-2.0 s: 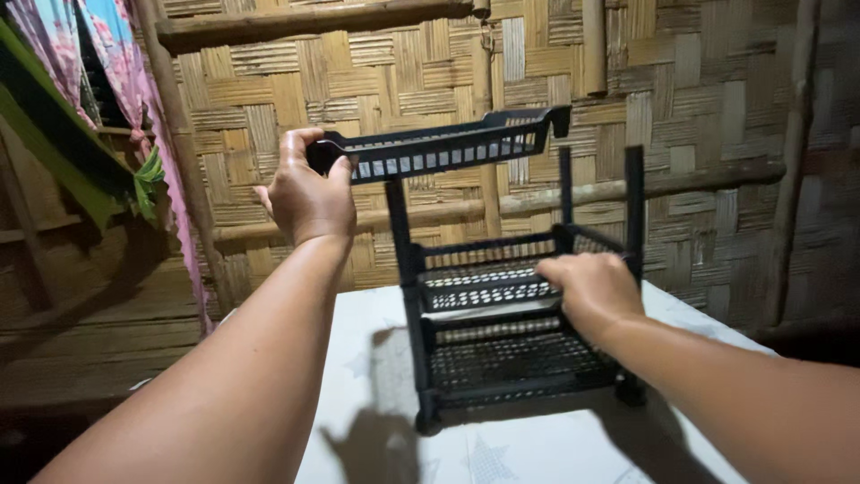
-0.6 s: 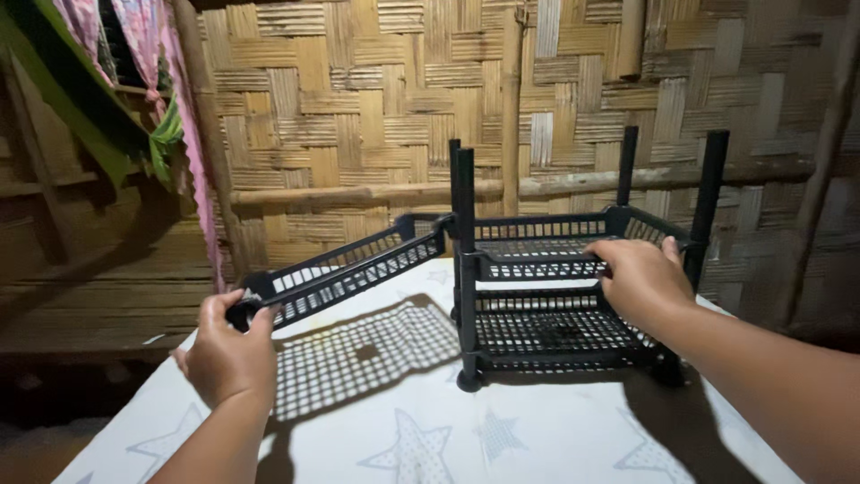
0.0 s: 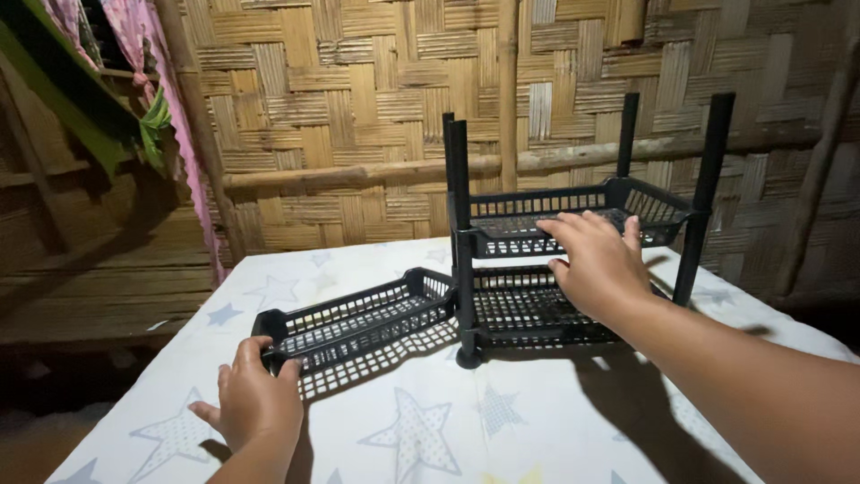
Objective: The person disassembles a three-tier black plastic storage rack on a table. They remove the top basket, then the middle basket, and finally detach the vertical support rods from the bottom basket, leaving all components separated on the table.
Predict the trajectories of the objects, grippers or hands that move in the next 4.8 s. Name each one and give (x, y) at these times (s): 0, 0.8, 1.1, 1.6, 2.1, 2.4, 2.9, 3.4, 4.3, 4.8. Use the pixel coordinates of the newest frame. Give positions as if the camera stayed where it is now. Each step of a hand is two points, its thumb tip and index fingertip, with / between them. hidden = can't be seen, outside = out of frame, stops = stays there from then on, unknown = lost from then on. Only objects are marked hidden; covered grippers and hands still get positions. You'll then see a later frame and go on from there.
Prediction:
black plastic basket tray: (356, 323) (319, 337) (329, 342) (322, 343) stops
black plastic support rod: (460, 175) (460, 175) (460, 175) (475, 178) (476, 174) (477, 172) (411, 244) (425, 365) hidden hidden
left hand: (296, 366)/(268, 346) (329, 362)/(332, 360) (372, 354)/(350, 333) (471, 228)/(475, 207) (469, 223)/(459, 210) (473, 227)/(462, 219) (413, 287)/(397, 286) (406, 406)/(392, 389) (457, 279)/(439, 257) (499, 243)/(477, 206)
right hand: (554, 264)/(544, 223) (566, 254)/(544, 241) (568, 250)/(542, 248) (527, 264)/(527, 243) (548, 264)/(538, 258) (546, 266)/(543, 262) (552, 267)/(536, 251) (545, 262)/(538, 251) (602, 255)/(596, 254) (527, 279)/(538, 256)

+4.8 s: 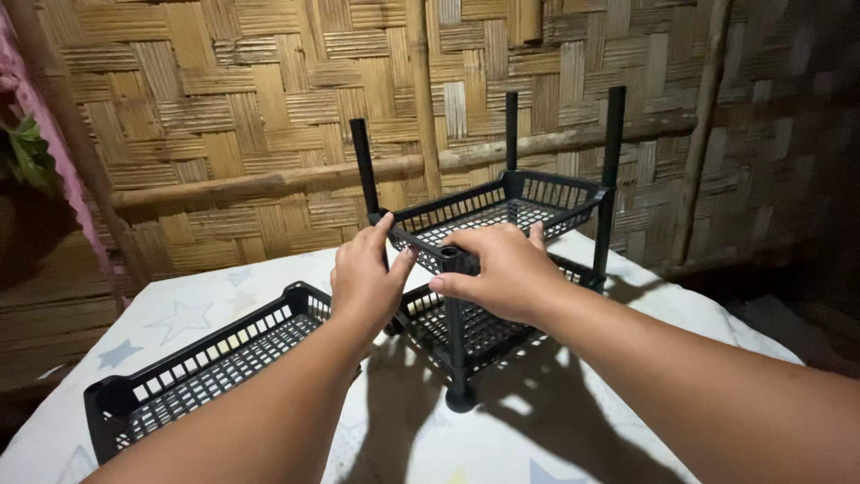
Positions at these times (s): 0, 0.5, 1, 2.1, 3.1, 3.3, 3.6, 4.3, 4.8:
black tiered storage rack: (490, 282) (483, 285) (505, 278) stops
black plastic support rod: (364, 167) (364, 167) (425, 182) (426, 180) (427, 181) (410, 172) (397, 155) (350, 386) (347, 387)
left hand: (412, 253)/(387, 215) (406, 246)/(355, 203) (443, 241)/(427, 196) (435, 221)/(444, 212) (439, 230)/(443, 212) (438, 221)/(424, 212) (419, 202)/(409, 197) (342, 433)/(325, 426) (367, 420)/(354, 377)
right hand: (438, 289)/(449, 263) (512, 270)/(498, 250) (567, 253)/(528, 230) (519, 250)/(523, 251) (519, 249)/(529, 253) (523, 249)/(529, 253) (520, 251)/(526, 250) stops

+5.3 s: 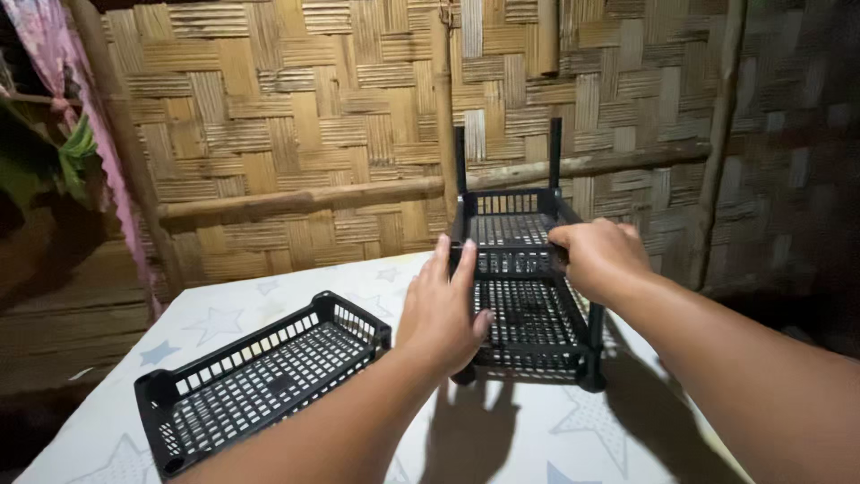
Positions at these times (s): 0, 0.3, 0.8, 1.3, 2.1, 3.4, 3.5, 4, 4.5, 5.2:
black tiered storage rack: (521, 286) (519, 291) (507, 294) (559, 294) (526, 291) (498, 288) (497, 286) (513, 296) stops
black plastic support rod: (555, 153) (555, 153) (555, 153) (555, 153) (555, 153) (555, 153) (555, 153) (453, 204) (448, 201) (374, 356)
left hand: (488, 314)/(466, 240) (468, 290)/(442, 228) (550, 279)/(513, 252) (477, 263)/(468, 245) (488, 280)/(493, 242) (465, 260)/(457, 230) (480, 268)/(463, 236) (457, 243)/(467, 233) (465, 238)/(448, 236) (378, 392)/(364, 387)
right hand: (562, 263)/(554, 253) (547, 263)/(519, 250) (583, 254)/(544, 244) (544, 266)/(546, 250) (602, 241)/(597, 234) (526, 265)/(521, 243) (526, 258)/(526, 243) (489, 269)/(494, 254) (483, 275)/(498, 276) (487, 308)/(483, 225)

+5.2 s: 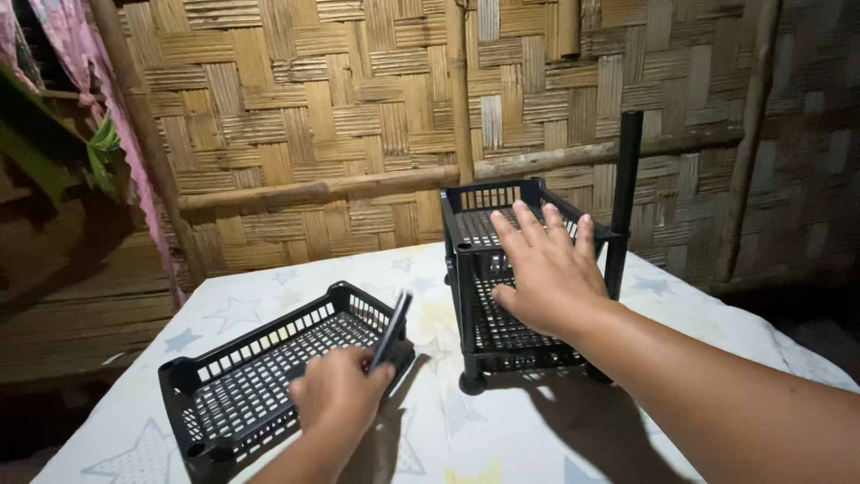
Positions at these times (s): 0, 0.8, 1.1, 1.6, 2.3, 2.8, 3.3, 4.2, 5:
black tiered storage rack: (521, 285) (521, 285) (527, 280) (527, 281) (543, 282) (553, 286) (573, 293) stops
black plastic support rod: (388, 336) hidden hidden hidden hidden hidden hidden (396, 379) (396, 379)
black plastic support rod: (626, 172) (626, 172) (626, 172) (626, 172) (626, 172) (500, 180) (471, 174) (412, 379) hidden
left hand: (389, 373)/(375, 368) (472, 275)/(458, 241) (496, 247)/(495, 238) (481, 244)/(483, 240) (481, 227)/(485, 220) (505, 236)/(506, 223) (486, 229)/(478, 221) (402, 411)/(389, 391) (485, 270)/(464, 258)
right hand: (497, 293)/(495, 211) (525, 266)/(530, 202) (568, 252)/(560, 202) (594, 253)/(595, 222) (538, 279)/(530, 225) (542, 263)/(540, 253) (519, 276)/(526, 260) (518, 274)/(523, 258) (511, 271)/(527, 267)

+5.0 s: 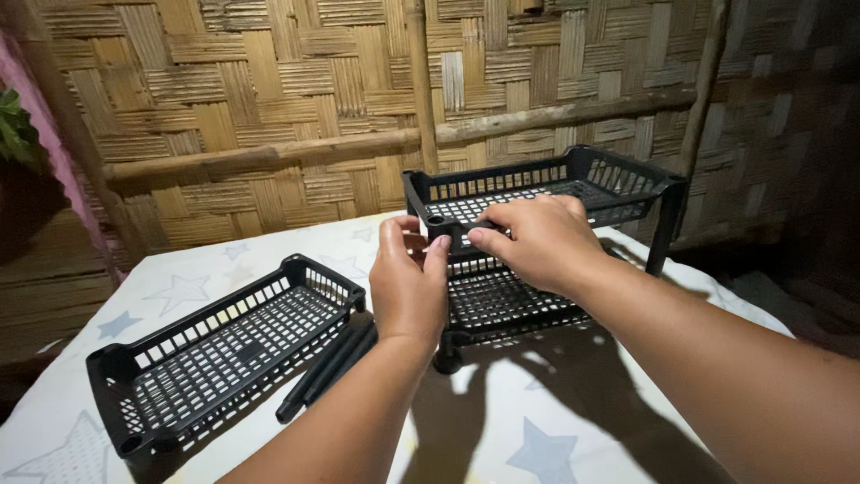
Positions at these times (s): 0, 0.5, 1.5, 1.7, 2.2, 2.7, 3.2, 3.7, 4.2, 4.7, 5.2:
black tiered storage rack: (535, 253) (535, 254) (533, 247) (533, 247) (534, 245) (528, 249) (531, 250) (527, 256) (516, 246) (509, 236) (473, 239)
left hand: (442, 238)/(420, 225) (443, 227)/(437, 214) (447, 289)/(431, 282) (445, 287)/(430, 281) (444, 287)/(429, 280) (439, 235)/(425, 227) (432, 226)/(424, 227) (430, 220)/(430, 237) (434, 251)/(402, 218) (448, 265)/(463, 180) (483, 231)/(478, 160)
right hand: (469, 237)/(487, 232) (466, 236)/(489, 237) (429, 236)/(449, 226) (426, 239)/(443, 222) (420, 230)/(449, 231) (480, 227)/(487, 222) (475, 226)/(492, 228) (472, 224)/(488, 226) (569, 234)/(562, 170) (626, 219)/(613, 174) (536, 210)/(571, 176)

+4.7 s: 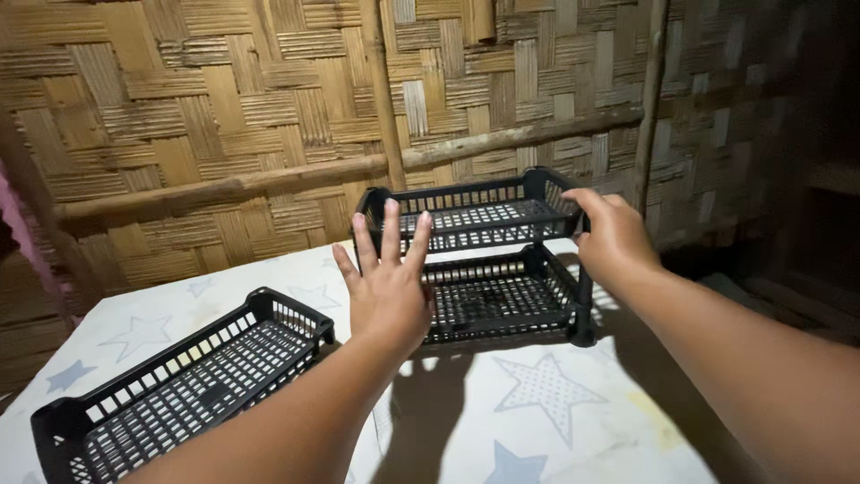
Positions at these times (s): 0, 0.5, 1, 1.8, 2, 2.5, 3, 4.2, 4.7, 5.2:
black tiered storage rack: (473, 262) (435, 268) (415, 278) (460, 275) (461, 275) (459, 277) (461, 277) (450, 274) (461, 275) (470, 278)
left hand: (412, 296)/(422, 211) (446, 259)/(435, 190) (417, 255)/(384, 227) (397, 251)/(394, 252) (399, 251)/(391, 262) (400, 247)/(392, 262) (412, 275)/(373, 252) (484, 288)/(453, 266) (418, 285)/(391, 264) (393, 258)/(377, 263)
right hand: (583, 240)/(567, 197) (494, 237)/(525, 202) (501, 240)/(479, 211) (425, 252)/(438, 240) (423, 249)/(437, 242) (420, 245)/(439, 244) (448, 265)/(444, 215) (503, 246)/(494, 222) (438, 253)/(444, 241) (418, 258)/(429, 243)

